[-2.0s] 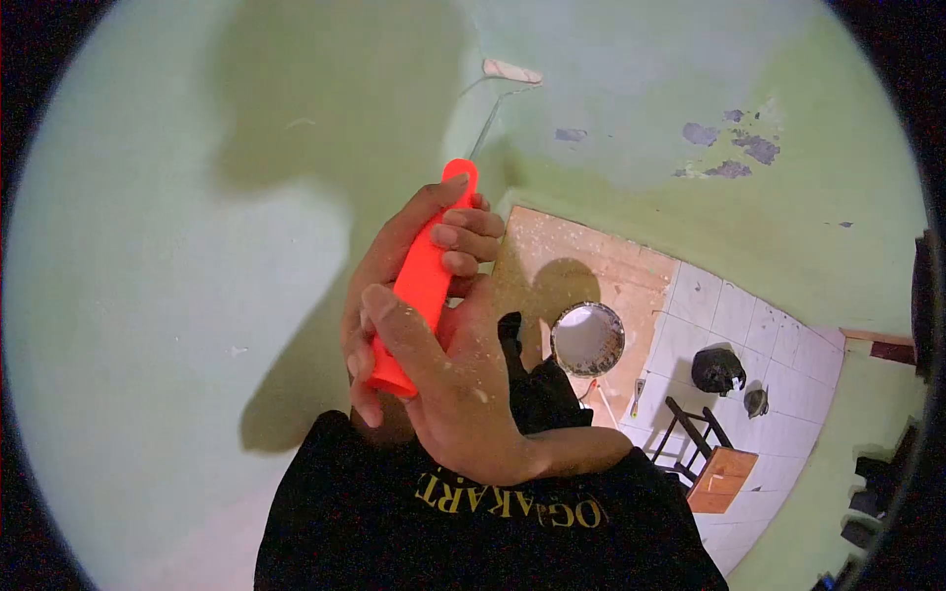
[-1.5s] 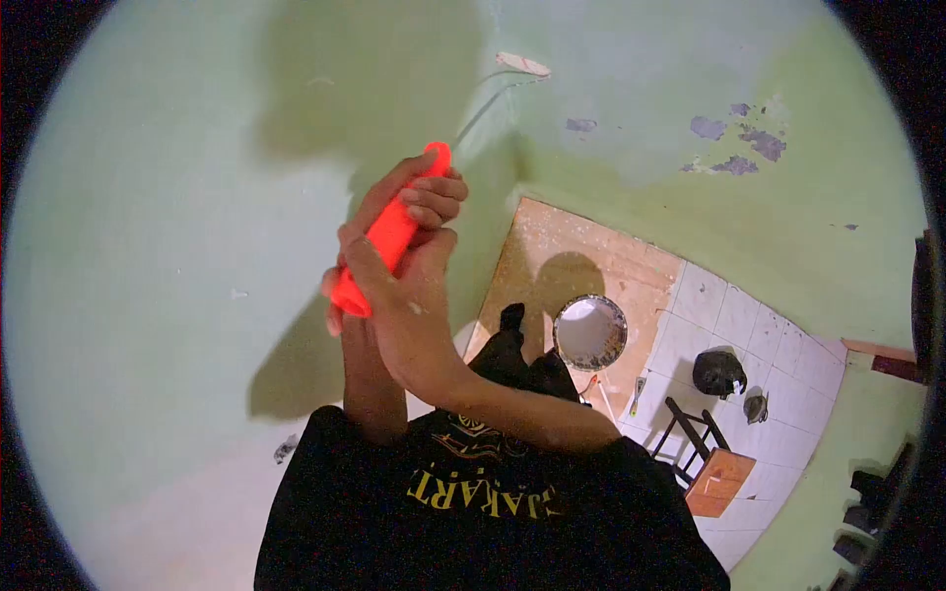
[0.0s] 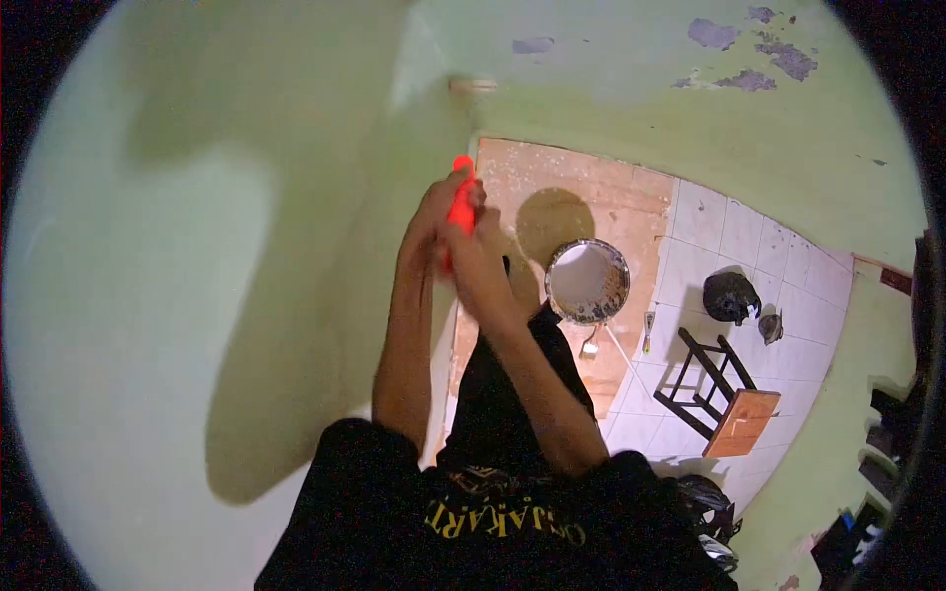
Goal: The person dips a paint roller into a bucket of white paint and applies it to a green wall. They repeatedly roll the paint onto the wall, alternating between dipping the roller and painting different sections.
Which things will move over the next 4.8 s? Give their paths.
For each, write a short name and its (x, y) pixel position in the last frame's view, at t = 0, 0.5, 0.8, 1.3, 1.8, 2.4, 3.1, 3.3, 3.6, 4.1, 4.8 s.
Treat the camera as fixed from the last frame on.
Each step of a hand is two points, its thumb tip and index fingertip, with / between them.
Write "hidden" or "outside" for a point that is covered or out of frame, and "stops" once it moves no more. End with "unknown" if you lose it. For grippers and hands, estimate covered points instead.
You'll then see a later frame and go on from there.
paint roller with orange handle: (463, 165) (454, 171) (453, 159) (438, 152) (470, 138) (481, 172) (477, 176) (504, 216) (512, 207) (522, 224) (494, 217)
left hand: (470, 171)/(477, 191) (450, 167)/(461, 190) (456, 156)/(459, 176) (437, 158)/(442, 176) (471, 155)/(469, 163) (480, 173)/(484, 185) (480, 179)/(485, 191) (505, 213)/(513, 228) (512, 207)/(520, 226) (524, 226)/(532, 242) (494, 220)/(504, 238)
right hand: (448, 227)/(467, 212) (426, 242)/(450, 231) (424, 226)/(448, 207) (398, 207)/(421, 199) (429, 193)/(447, 189) (467, 209)/(477, 201) (467, 216)/(479, 208) (493, 260)/(509, 248) (500, 253)/(518, 237) (510, 268)/(528, 247) (483, 281)/(502, 252)

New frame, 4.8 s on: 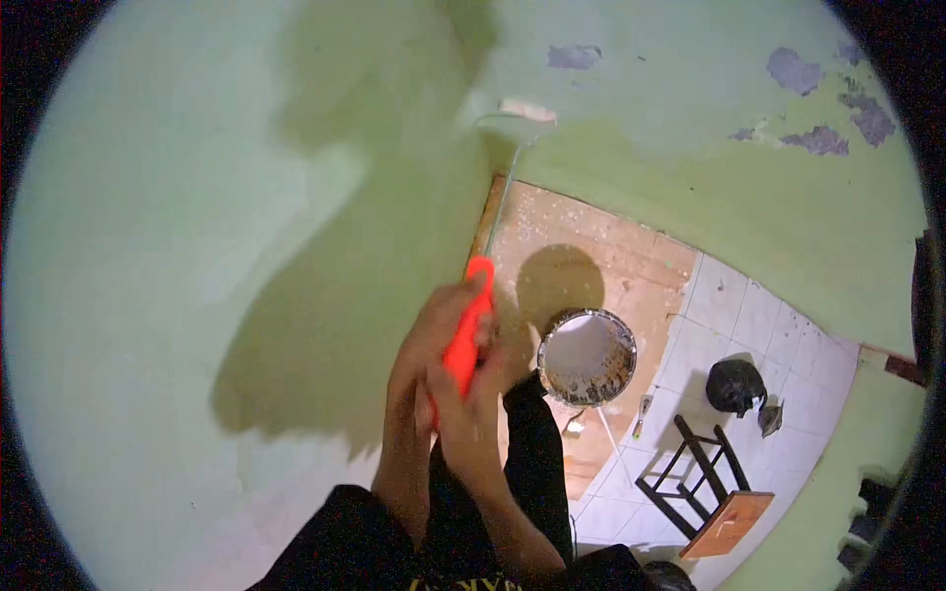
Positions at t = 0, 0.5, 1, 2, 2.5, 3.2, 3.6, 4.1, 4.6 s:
paint roller with orange handle: (480, 269) (448, 224) (441, 233) (566, 302) (594, 297) (586, 315) (588, 327) (578, 374) (579, 293)
left hand: (481, 273)/(492, 302) (441, 228)/(451, 251) (437, 240)/(448, 261) (572, 303)/(572, 317) (601, 302)/(596, 319) (597, 323)/(591, 345) (599, 332)/(591, 356) (599, 374)/(590, 404) (585, 301)/(582, 329)
right hand: (443, 366)/(483, 325) (419, 292)/(444, 270) (400, 302)/(442, 271) (541, 344)/(543, 339) (573, 352)/(587, 340) (558, 376)/(569, 368) (556, 391)/(565, 385) (540, 457)/(553, 441) (546, 376)/(569, 359)

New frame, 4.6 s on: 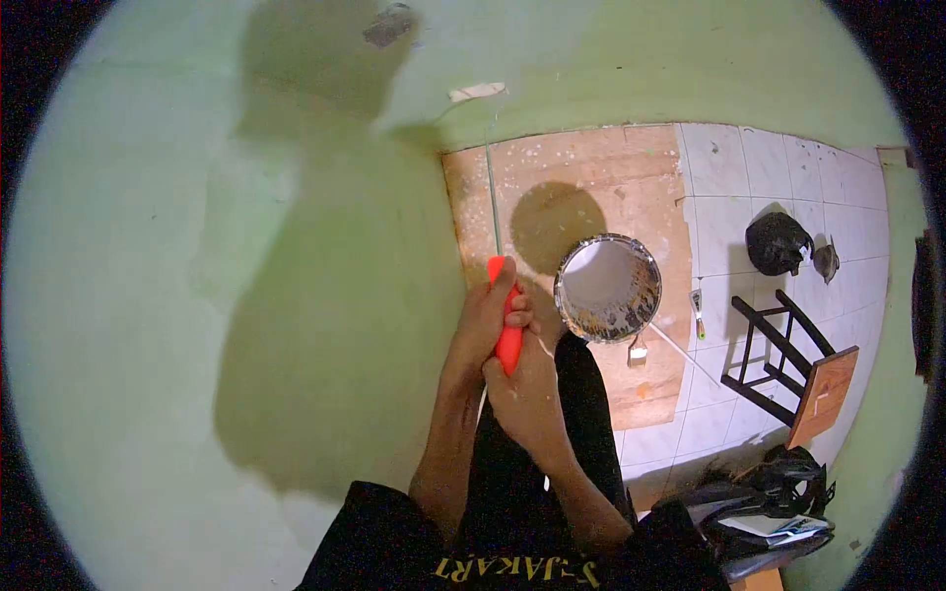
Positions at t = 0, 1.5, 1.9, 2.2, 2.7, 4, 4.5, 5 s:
paint roller with orange handle: (498, 266) (466, 278) (511, 270) (597, 379) (692, 490) (629, 335) (632, 369) (627, 414)
left hand: (511, 271)/(526, 299) (477, 261)/(490, 292) (519, 268)/(530, 288) (587, 374)/(572, 400) (706, 478)/(687, 429) (519, 365)/(529, 381) (532, 376)/(539, 389) (517, 408)/(508, 413)
right hand: (495, 374)/(522, 340) (468, 359)/(483, 324) (515, 325)/(522, 315) (586, 449)/(590, 447) (681, 541)/(686, 536) (622, 359)/(628, 362) (625, 398)/(624, 396) (624, 442)/(625, 436)

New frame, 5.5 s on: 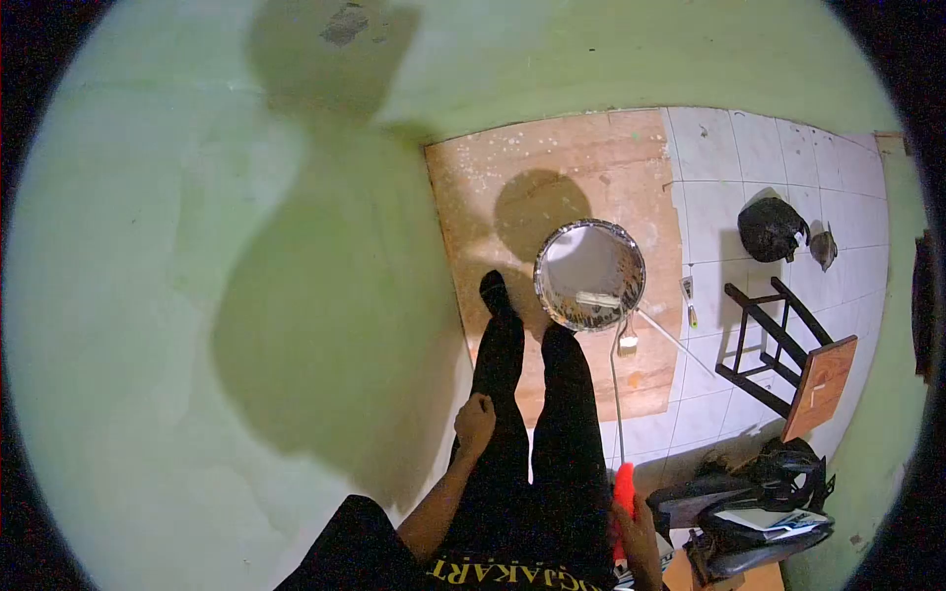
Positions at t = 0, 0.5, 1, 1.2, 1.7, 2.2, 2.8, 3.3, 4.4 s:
paint roller with orange handle: (625, 473) (604, 371) (548, 188) (546, 199) (538, 189) (539, 199) (564, 262) (570, 290) (520, 231)
left hand: (490, 398)/(484, 403) (487, 391)/(481, 397) (486, 392)/(480, 400) (485, 390)/(479, 398) (500, 386)/(467, 381) (506, 381)/(475, 382) (505, 381)/(478, 382) stops
right hand: (616, 505)/(620, 502) (599, 429)/(605, 416) (548, 215)/(551, 222) (546, 230)/(550, 233) (537, 215)/(540, 222) (538, 227)/(542, 225) (560, 298)/(567, 287) (567, 332)/(576, 306) (518, 280)/(525, 270)

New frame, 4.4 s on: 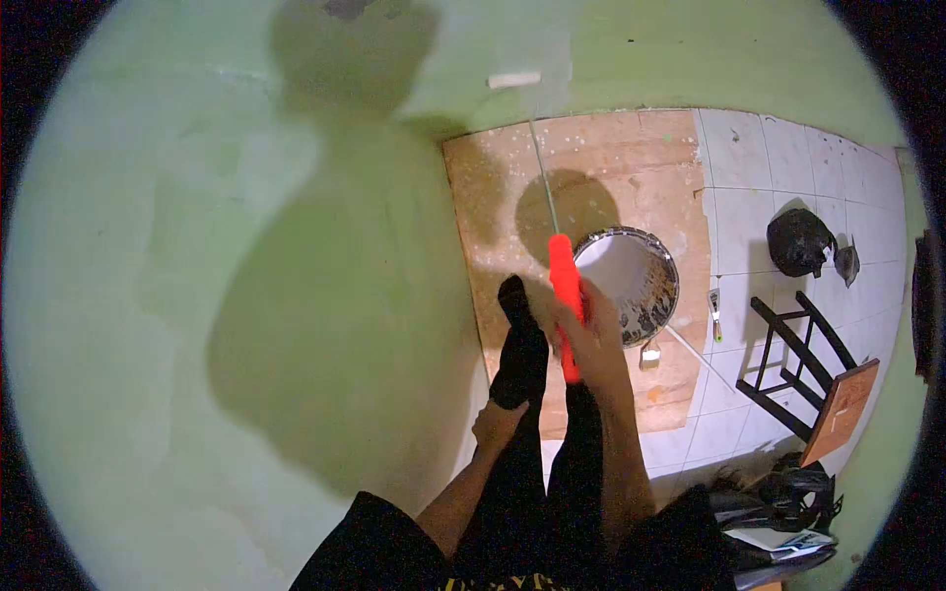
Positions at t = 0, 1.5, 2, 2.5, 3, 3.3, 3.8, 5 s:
paint roller with orange handle: (560, 247) (524, 196) (530, 192) (503, 216) (477, 221) (456, 252) (453, 244) (614, 168)
left hand: (527, 407)/(497, 408) (517, 399)/(489, 400) (518, 409)/(490, 409) (522, 411)/(493, 414) (518, 401)/(489, 403) (512, 401)/(487, 404) (509, 396)/(488, 397) (523, 395)/(492, 397)
right hand: (557, 307)/(563, 294) (525, 225)/(526, 229) (528, 229)/(531, 233) (499, 255)/(504, 250) (473, 253)/(480, 248) (447, 290)/(461, 265) (440, 287)/(456, 272) (622, 212)/(621, 213)

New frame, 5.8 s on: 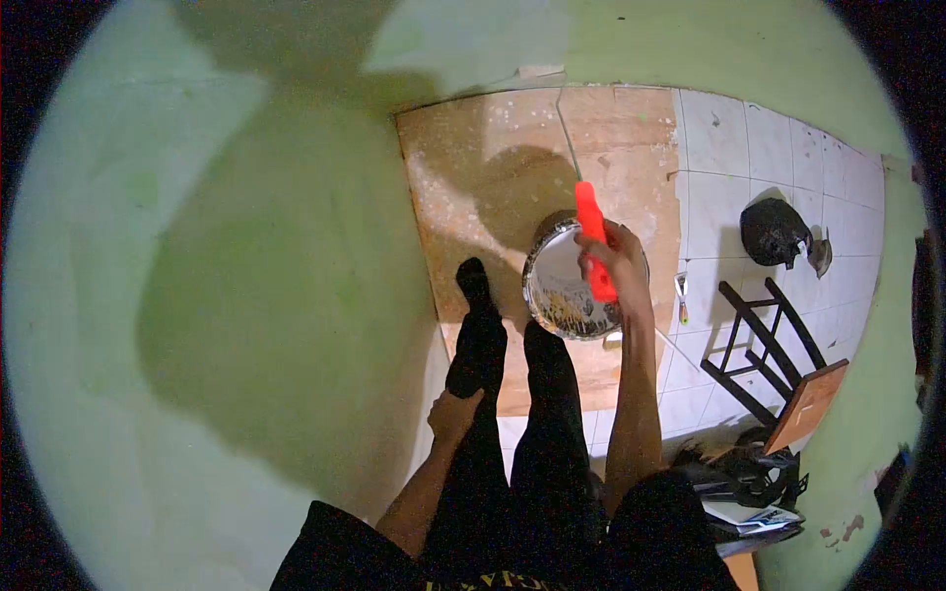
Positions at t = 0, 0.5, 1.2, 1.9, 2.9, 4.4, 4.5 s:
paint roller with orange handle: (584, 194) (517, 206) (429, 252) (435, 239) (432, 426) (351, 290) (346, 251)
left hand: (484, 394)/(454, 398) (478, 382)/(456, 376) (444, 246)/(461, 268) (449, 254)/(460, 279) (446, 431)/(467, 443) (360, 280)/(378, 294) (358, 258)/(375, 269)
right hand: (585, 234)/(584, 230) (513, 243)/(513, 242) (432, 316)/(440, 289) (436, 321)/(461, 284) (446, 501)/(456, 472) (347, 329)/(367, 312) (346, 295)/(363, 275)

